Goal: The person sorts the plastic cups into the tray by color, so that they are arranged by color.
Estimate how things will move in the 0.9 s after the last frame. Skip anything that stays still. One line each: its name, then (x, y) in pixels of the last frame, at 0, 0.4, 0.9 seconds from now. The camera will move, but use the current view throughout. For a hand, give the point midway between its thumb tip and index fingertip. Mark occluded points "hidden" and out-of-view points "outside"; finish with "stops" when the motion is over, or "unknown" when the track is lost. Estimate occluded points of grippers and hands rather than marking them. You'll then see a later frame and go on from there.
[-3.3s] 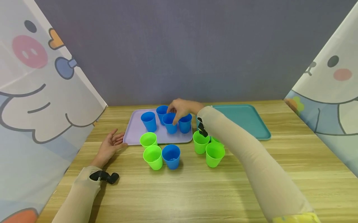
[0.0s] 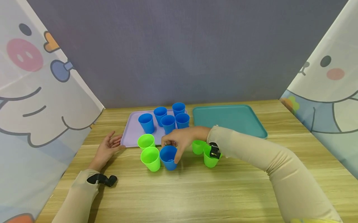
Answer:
blue plastic cup: (169, 157) (168, 152) (166, 145)
right hand: (168, 159) (168, 152) (165, 145)

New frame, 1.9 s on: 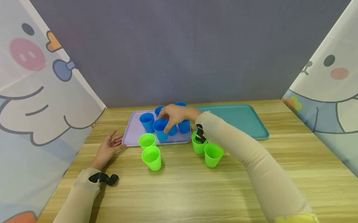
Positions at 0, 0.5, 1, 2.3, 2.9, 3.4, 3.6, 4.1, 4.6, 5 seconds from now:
left hand: (116, 139) (116, 138) (116, 138) (116, 132) (125, 119) (146, 116) (154, 117) (171, 120) (199, 124) (215, 127)
right hand: (159, 128) (154, 129) (153, 129) (195, 103) (249, 115) (267, 122) (267, 125) (268, 128) stops

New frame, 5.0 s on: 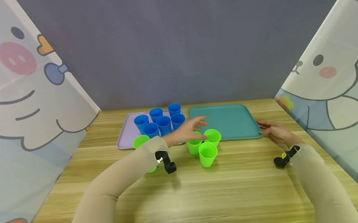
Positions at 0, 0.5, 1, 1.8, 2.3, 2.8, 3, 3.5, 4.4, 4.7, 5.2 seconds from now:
green plastic cup: (212, 138) (212, 138) (214, 138) (215, 131) (209, 115) (200, 107) (196, 106) (194, 107) (196, 114) stops
left hand: (209, 127) (217, 132) (219, 131) (221, 120) (212, 103) (201, 97) (198, 96) (195, 98) (199, 106) (197, 105) (196, 104)

